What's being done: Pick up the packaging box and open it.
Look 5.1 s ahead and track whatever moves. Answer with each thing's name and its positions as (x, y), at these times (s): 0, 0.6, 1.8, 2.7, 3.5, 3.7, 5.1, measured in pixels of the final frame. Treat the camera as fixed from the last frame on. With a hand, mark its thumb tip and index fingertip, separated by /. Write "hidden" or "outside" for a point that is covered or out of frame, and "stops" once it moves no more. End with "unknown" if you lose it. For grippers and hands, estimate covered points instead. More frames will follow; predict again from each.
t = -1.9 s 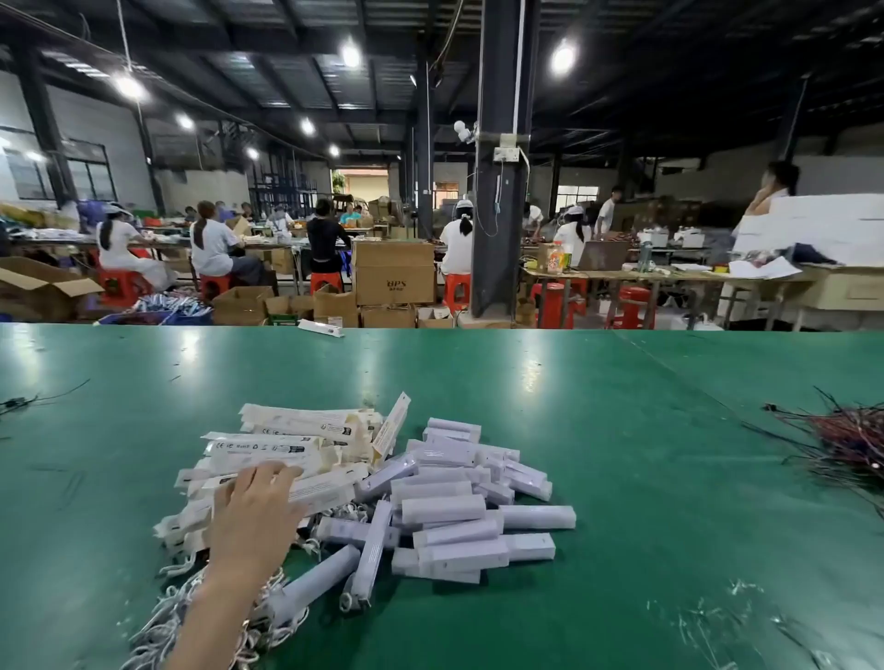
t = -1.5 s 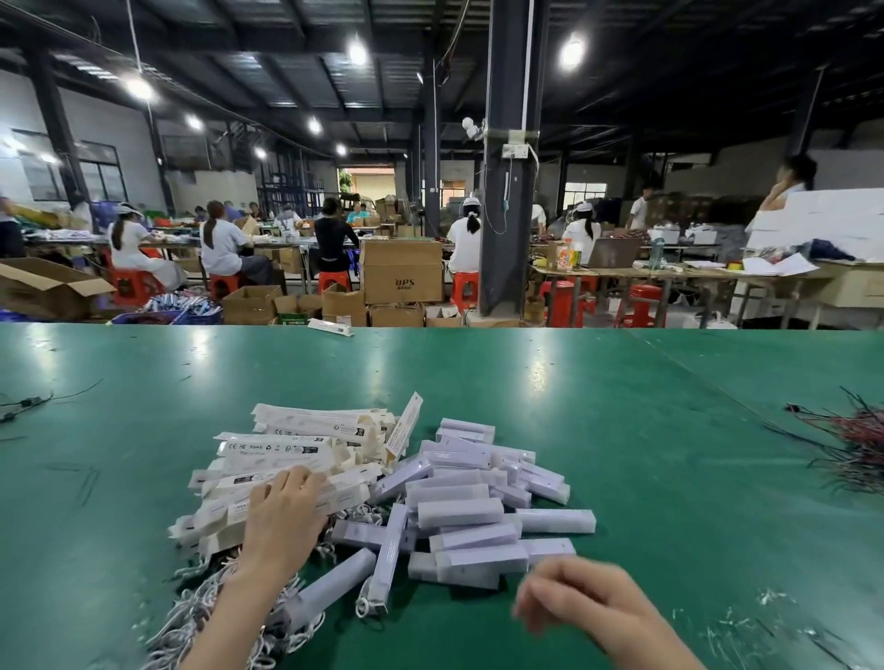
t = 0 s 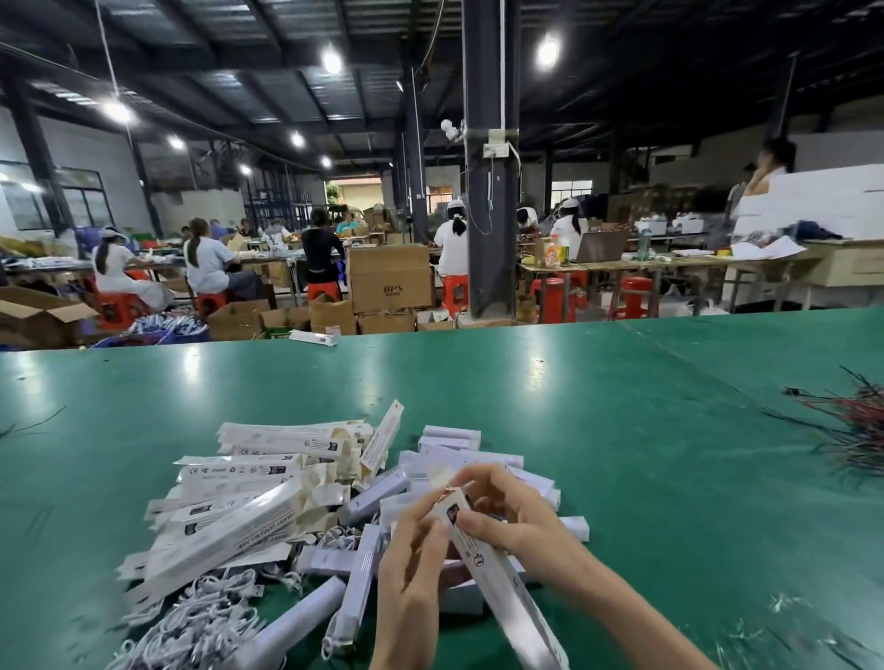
long white printed packaging box: (500, 580) (544, 657) outside outside (544, 523) (529, 524) (569, 559)
white bar lamp: hidden hidden hidden hidden (454, 633) (460, 574) (441, 571)
left hand: (458, 521)/(457, 491) (471, 568)/(466, 575) (477, 589)/(483, 571) (483, 583)/(487, 569) (465, 634)/(459, 597) (458, 587)/(451, 569) (434, 563)/(441, 567)
right hand: (453, 517)/(448, 489) (492, 639)/(471, 571) (501, 637)/(492, 557) (479, 618)/(468, 529) (542, 558)/(529, 500) (585, 597)/(528, 494) (598, 628)/(513, 535)

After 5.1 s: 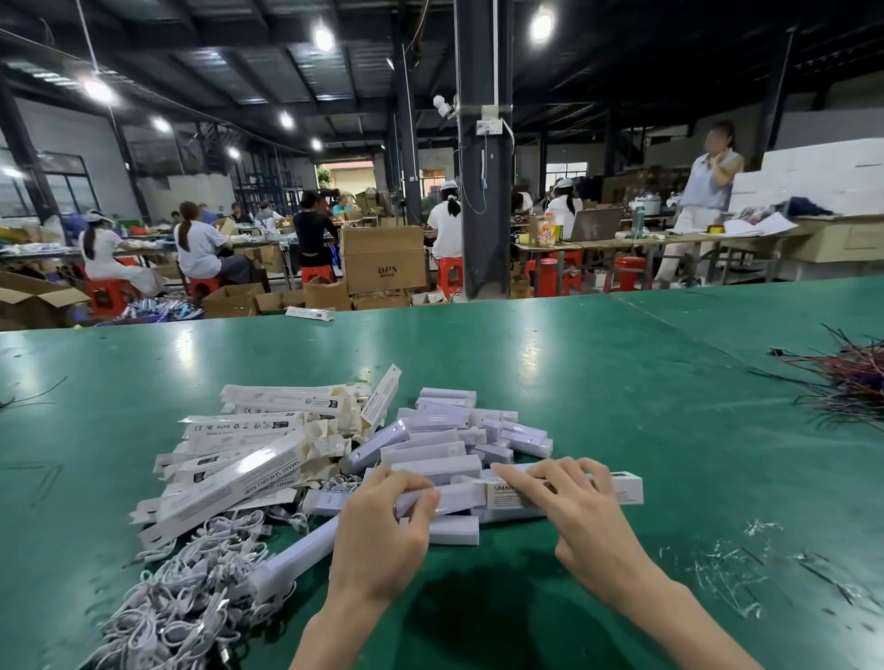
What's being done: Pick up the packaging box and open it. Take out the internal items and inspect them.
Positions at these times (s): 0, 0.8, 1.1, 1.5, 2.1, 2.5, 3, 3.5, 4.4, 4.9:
long white printed packaging box: (559, 489) (549, 501) (540, 505) (510, 500) (504, 503) (504, 497) (489, 494) (458, 489) (400, 491) (405, 489)
white bar lamp: (439, 500) (455, 487) hidden hidden hidden hidden hidden hidden hidden hidden
coiled white USB cable: hidden hidden hidden hidden hidden hidden hidden hidden (206, 634) (384, 502)
left hand: (432, 492)/(440, 494) (433, 477)/(427, 472) (478, 495)/(459, 468) (507, 515)/(499, 494) (504, 512)/(507, 492) (516, 525)/(464, 437) (473, 529)/(489, 460) (431, 503)/(440, 453) (416, 488)/(373, 442) unknown
right hand: (586, 549)/(507, 470) (558, 537)/(495, 455) (549, 538)/(490, 455) (518, 510)/(491, 470) (501, 545)/(490, 498) (495, 497)/(513, 441) (476, 509)/(490, 504) (484, 522)/(483, 506) (229, 661)/(216, 633) (371, 566)/(417, 533)

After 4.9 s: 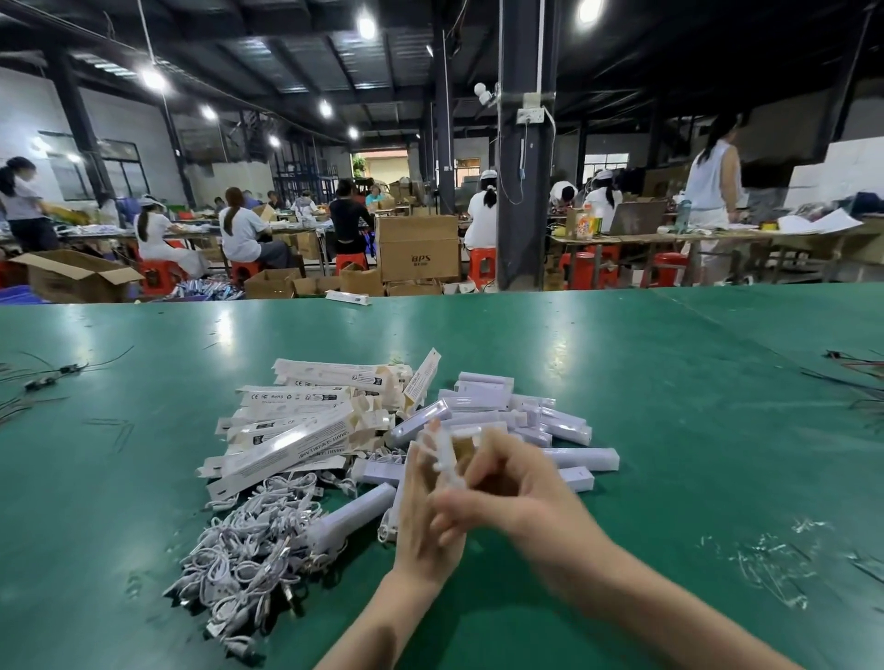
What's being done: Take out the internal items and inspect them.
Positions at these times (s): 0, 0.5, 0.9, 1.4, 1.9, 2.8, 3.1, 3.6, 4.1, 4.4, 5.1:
long white printed packaging box: (455, 458) (460, 455) (463, 458) (468, 445) (476, 451) (475, 453) (471, 455) (467, 450) (474, 419) (490, 463) (522, 490)
coiled white USB cable: (445, 463) (537, 486) (546, 460) (497, 402) (494, 419) (495, 435) hidden hidden hidden hidden hidden
right hand: (432, 519)/(475, 492) (524, 507)/(509, 460) (537, 471)/(519, 440) (484, 409)/(488, 395) (501, 417)/(484, 400) (504, 444)/(484, 433) (518, 441)/(489, 440) (501, 440)/(479, 433) (480, 440)/(478, 404) (467, 451)/(453, 410) (501, 468)/(471, 435)

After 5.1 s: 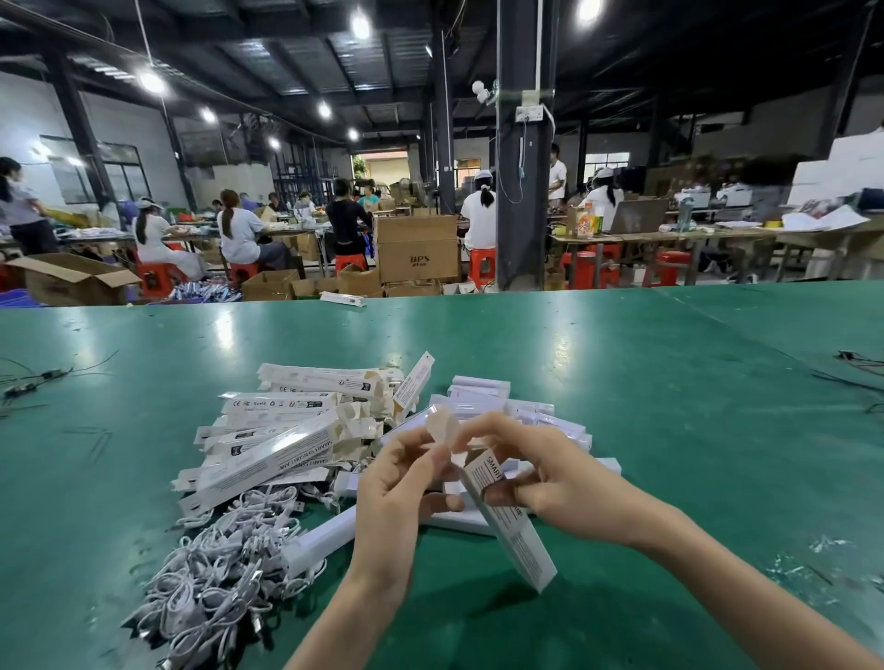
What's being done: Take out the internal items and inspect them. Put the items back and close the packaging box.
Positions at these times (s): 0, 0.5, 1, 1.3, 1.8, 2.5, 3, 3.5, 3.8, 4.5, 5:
long white printed packaging box: (507, 518) (522, 525) (529, 521) (533, 527) (547, 535) (603, 488) (662, 490) (718, 492) stops
long white printed packaging box: (267, 457) (267, 457) (267, 457) (267, 457) (267, 457) (267, 457) (267, 457) (280, 453) (317, 401) (466, 477) (518, 528)
left hand: (446, 448)/(454, 436) (449, 457)/(463, 454) (459, 456)/(468, 449) (460, 460)/(467, 455) (472, 466)/(479, 461) (436, 466)/(453, 459) (439, 482)/(450, 480) (300, 450)/(307, 418) (332, 417)/(330, 368) (431, 438)/(425, 412) (469, 463)/(457, 428)
right hand: (489, 487)/(453, 452) (479, 497)/(456, 476) (476, 482)/(469, 442) (474, 486)/(457, 446) (475, 483)/(469, 458) (554, 428)/(553, 398) (653, 454)/(654, 431) (598, 427)/(575, 415) (572, 396)/(548, 387) (481, 520)/(473, 499) (488, 503)/(466, 419)

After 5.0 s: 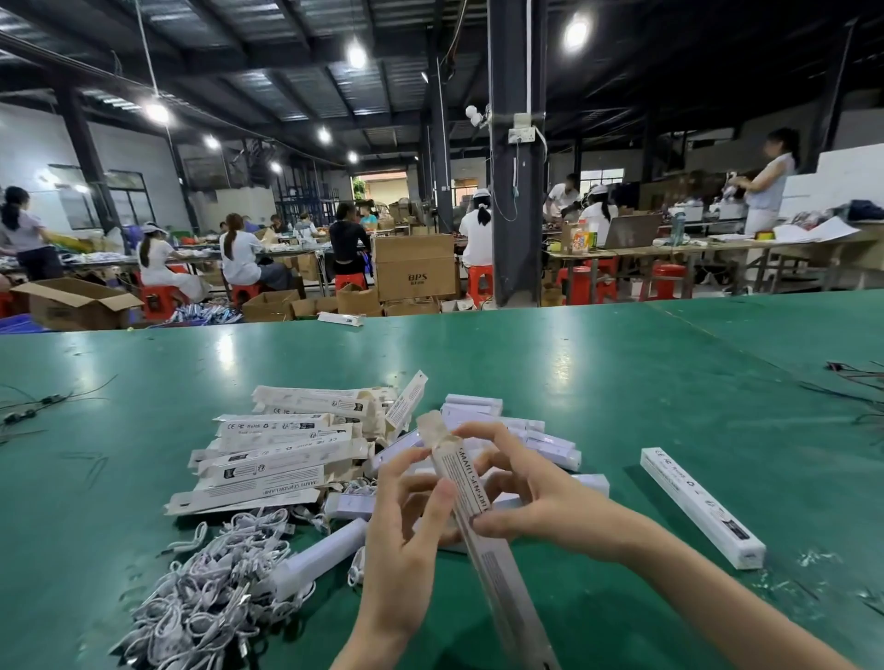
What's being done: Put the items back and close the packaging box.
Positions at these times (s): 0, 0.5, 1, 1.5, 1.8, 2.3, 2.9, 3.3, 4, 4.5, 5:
long white printed packaging box: (488, 546) (501, 576) (504, 585) (514, 577) (518, 572) (521, 567) (558, 573) (475, 482) (391, 489) (398, 495) (405, 495)
white bar lamp: (478, 508) (478, 508) (478, 508) (478, 508) (478, 508) (478, 508) (478, 508) (478, 508) (478, 508) (479, 512) (518, 407)
left hand: (451, 483)/(440, 449) (439, 487)/(444, 486) (450, 519)/(468, 499) (453, 505)/(453, 483) (450, 482)/(464, 465) (453, 491)/(461, 470) (477, 514)/(481, 494) (404, 489)/(401, 466) (428, 484)/(428, 458) (426, 495)/(433, 466) (439, 489)/(431, 495)
right hand: (470, 522)/(448, 439) (473, 540)/(449, 478) (471, 573)/(443, 495) (485, 559)/(452, 497) (491, 539)/(461, 482) (489, 534)/(462, 476) (501, 527)/(474, 475) (519, 505)/(502, 466) (485, 510)/(484, 502) (491, 540)/(490, 508) (493, 424)/(511, 361)

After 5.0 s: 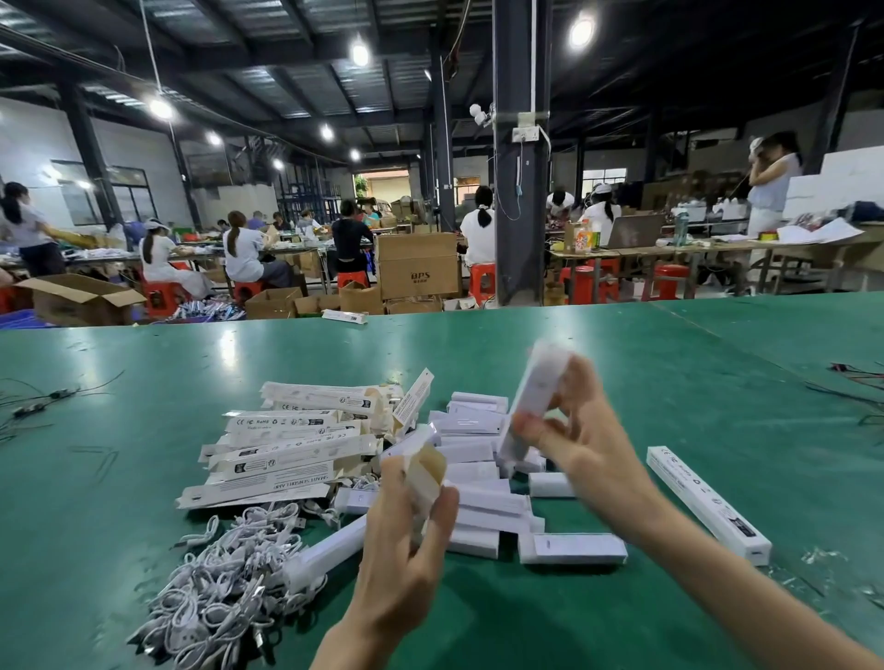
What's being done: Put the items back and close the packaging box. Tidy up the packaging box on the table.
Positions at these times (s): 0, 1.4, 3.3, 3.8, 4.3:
long white printed packaging box: (427, 486) (477, 535) hidden hidden hidden
white bar lamp: (532, 403) (509, 420) hidden hidden hidden
left hand: (452, 484)/(445, 489) (500, 522)/(469, 477) unknown
right hand: (506, 420)/(525, 358) (509, 430)/(503, 355) unknown

